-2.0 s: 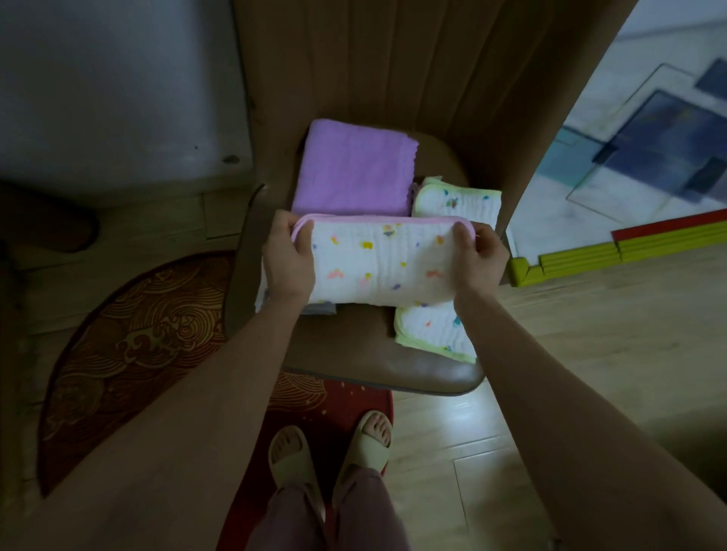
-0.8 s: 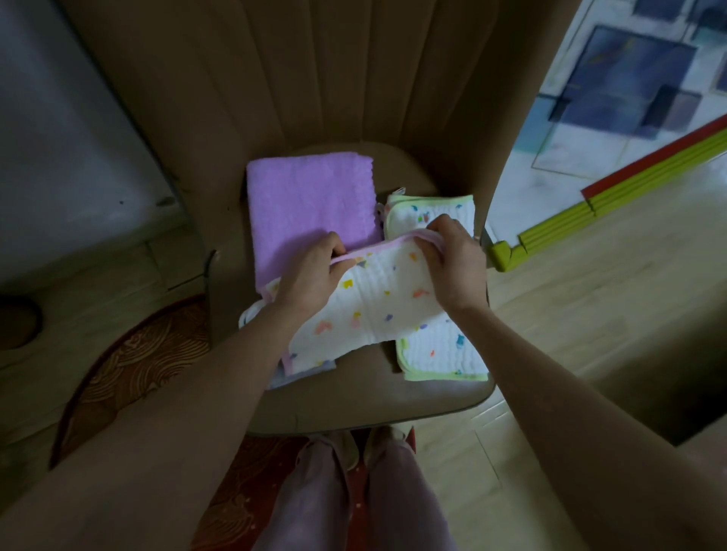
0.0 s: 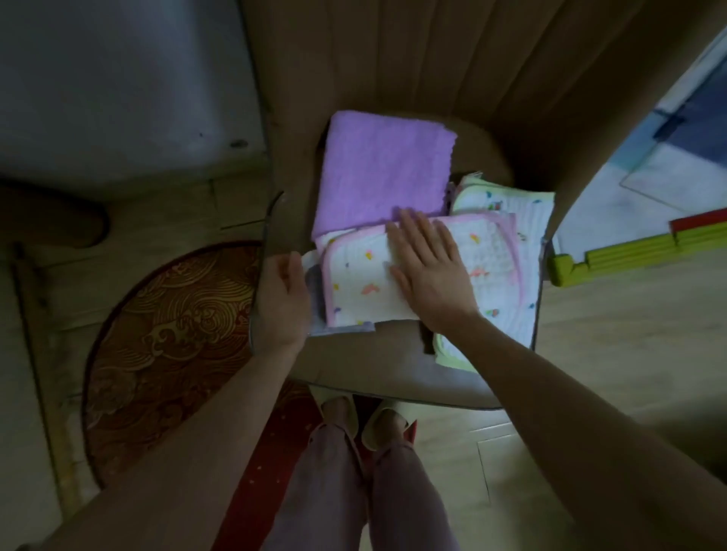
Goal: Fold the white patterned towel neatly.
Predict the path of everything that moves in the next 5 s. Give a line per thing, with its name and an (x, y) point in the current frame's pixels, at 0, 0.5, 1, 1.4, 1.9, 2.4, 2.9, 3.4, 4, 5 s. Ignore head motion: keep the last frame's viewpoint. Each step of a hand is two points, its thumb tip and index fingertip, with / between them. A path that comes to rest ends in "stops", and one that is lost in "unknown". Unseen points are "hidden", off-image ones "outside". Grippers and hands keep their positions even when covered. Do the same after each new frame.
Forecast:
white patterned towel with pink trim: (418, 270) (411, 275) (409, 271) (425, 272) (497, 258) (537, 288) (507, 303) (507, 299) (493, 311) (563, 375)
left hand: (293, 254)/(301, 266) (343, 260)/(338, 267) (329, 234)/(309, 230) (359, 213)/(340, 216) (456, 172)/(432, 154) (568, 183)/(565, 164) (559, 203)/(552, 183) (533, 246)/(553, 239) (502, 279)/(539, 262) (582, 346)/(577, 312)
right hand: (395, 262)/(396, 226) (387, 267)/(388, 223) (385, 263)/(390, 220) (479, 237)/(512, 239) (556, 254)/(551, 273) (573, 381)/(551, 381) (529, 394)/(513, 395) (509, 338)/(540, 349) (485, 314)/(528, 329) (568, 463)/(564, 455)

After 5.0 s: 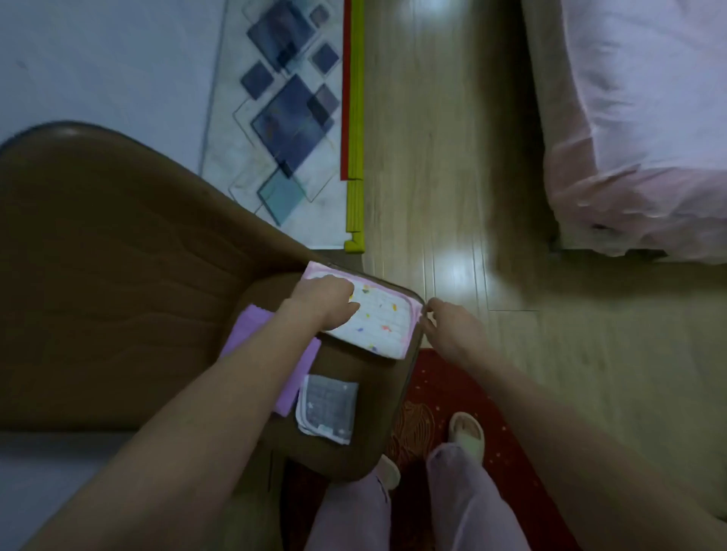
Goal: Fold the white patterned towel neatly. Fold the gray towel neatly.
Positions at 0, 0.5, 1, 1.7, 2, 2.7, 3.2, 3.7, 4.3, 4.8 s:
left hand: (358, 297)/(350, 285) outside outside outside outside outside outside outside outside outside
right hand: (421, 311)/(426, 306) outside outside outside outside outside outside outside outside outside

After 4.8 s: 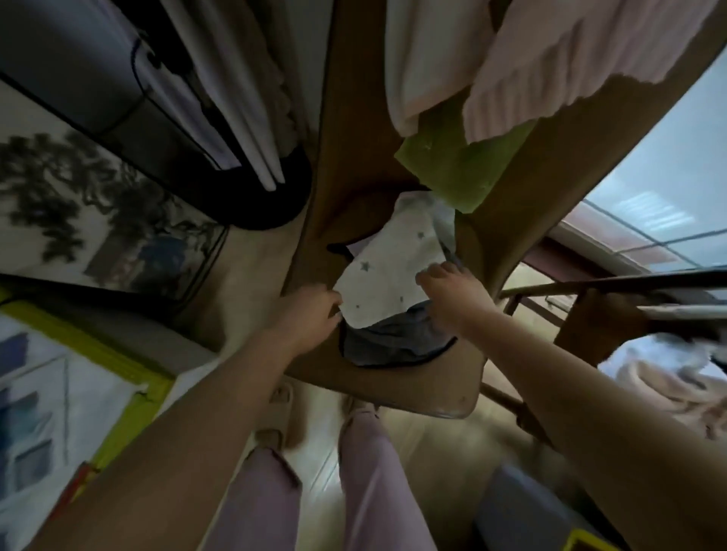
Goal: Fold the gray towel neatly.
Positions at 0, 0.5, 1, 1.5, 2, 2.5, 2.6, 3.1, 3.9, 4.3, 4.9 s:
gray and white star towel: (390, 270) (391, 268) (390, 270) (339, 375) (379, 264) (352, 328) (349, 331) (344, 331) (352, 330) (360, 326) (354, 330)
left hand: (342, 308)/(341, 297) (373, 312)/(374, 301) (341, 279)/(339, 285) (300, 342)/(299, 350) (301, 300)/(309, 292) (295, 382)/(297, 380) (290, 386)/(292, 387) (307, 312)/(309, 314) (277, 306)/(274, 305) (298, 317)/(298, 322) (295, 316)/(287, 301)
right hand: (433, 297)/(418, 276) (451, 319)/(434, 295) (435, 284)/(426, 285) (420, 388)/(413, 392) (439, 347)/(427, 348) (371, 401)/(368, 405) (368, 403)/(364, 405) (377, 324)/(378, 335) (328, 331)/(331, 308) (328, 324)/(335, 295) (330, 322)/(342, 295)

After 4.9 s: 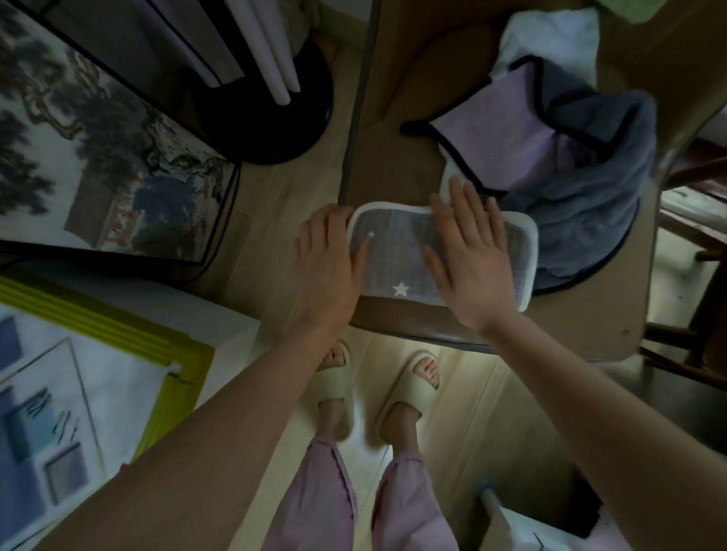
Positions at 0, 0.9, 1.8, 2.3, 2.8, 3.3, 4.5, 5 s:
gray and white star towel: (438, 257) (631, 270) (602, 82) (661, 124) (619, 44) (558, 24) (585, 91) (558, 95)
dark gray towel with black trim and lilac back: (557, 165) (557, 165) (558, 195) (607, 258) (595, 254) stops
pale mint-white towel: (550, 43) (550, 43) (562, 54) (642, 145) (658, 135) stops
left hand: (367, 236)/(350, 215) (417, 210)/(393, 221) (433, 165)/(440, 141) (442, 163)/(452, 128) (445, 158)/(433, 99) (469, 203)/(412, 137) (456, 209)/(402, 135) (458, 210)/(401, 134)
right hand: (427, 238)/(439, 194) (511, 212)/(515, 217) (497, 145)/(513, 102) (561, 199)/(583, 173) (469, 143)/(471, 101) (432, 126)/(436, 82) (493, 127)/(499, 82) (465, 126)/(469, 84)

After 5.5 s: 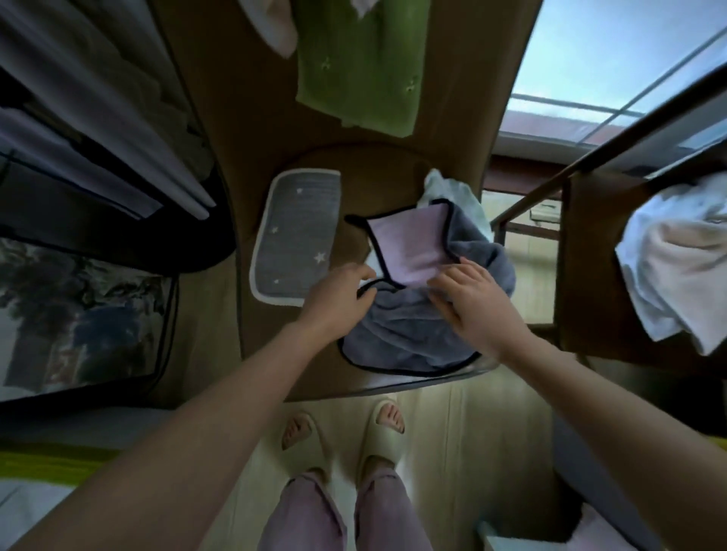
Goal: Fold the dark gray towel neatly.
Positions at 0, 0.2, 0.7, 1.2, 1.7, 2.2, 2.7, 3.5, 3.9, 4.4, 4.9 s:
dark gray towel with black trim and lilac back: (426, 293) (433, 292) (437, 290) (399, 272) hidden hidden hidden hidden (431, 364) (390, 343) (374, 291)
left hand: (372, 285)/(373, 272) (379, 291)/(372, 283) (365, 293)/(364, 299) (357, 171)/(368, 210) unknown
right hand: (432, 291)/(435, 296) (423, 282)/(423, 279) (399, 287)/(403, 279) (463, 173)/(477, 216) unknown

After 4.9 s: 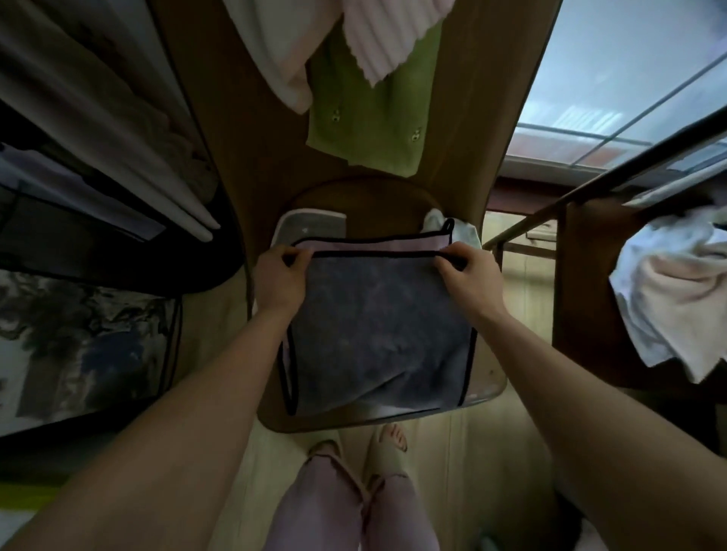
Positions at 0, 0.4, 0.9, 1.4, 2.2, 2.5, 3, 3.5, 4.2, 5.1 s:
dark gray towel with black trim and lilac back: (378, 329) (369, 318) (369, 316) (367, 314) (367, 304) (358, 312) (342, 331) (353, 322) (357, 319) (363, 317)
left hand: (307, 244)/(308, 256) (311, 227)/(306, 238) (294, 248)/(292, 260) (292, 248)/(287, 250) (292, 363)/(284, 369) (262, 358)/(261, 376) (304, 331)/(304, 315) (395, 294)/(391, 261) (372, 342)/(371, 308) (385, 372)/(372, 312)
right hand: (437, 256)/(430, 252) (420, 244)/(420, 238) (324, 248)/(326, 233) (321, 240)/(328, 229) (293, 287)/(283, 259) (288, 285)/(282, 258) (372, 282)/(378, 262) (437, 267)/(437, 277) (421, 373)/(421, 383) (445, 386)/(453, 388)

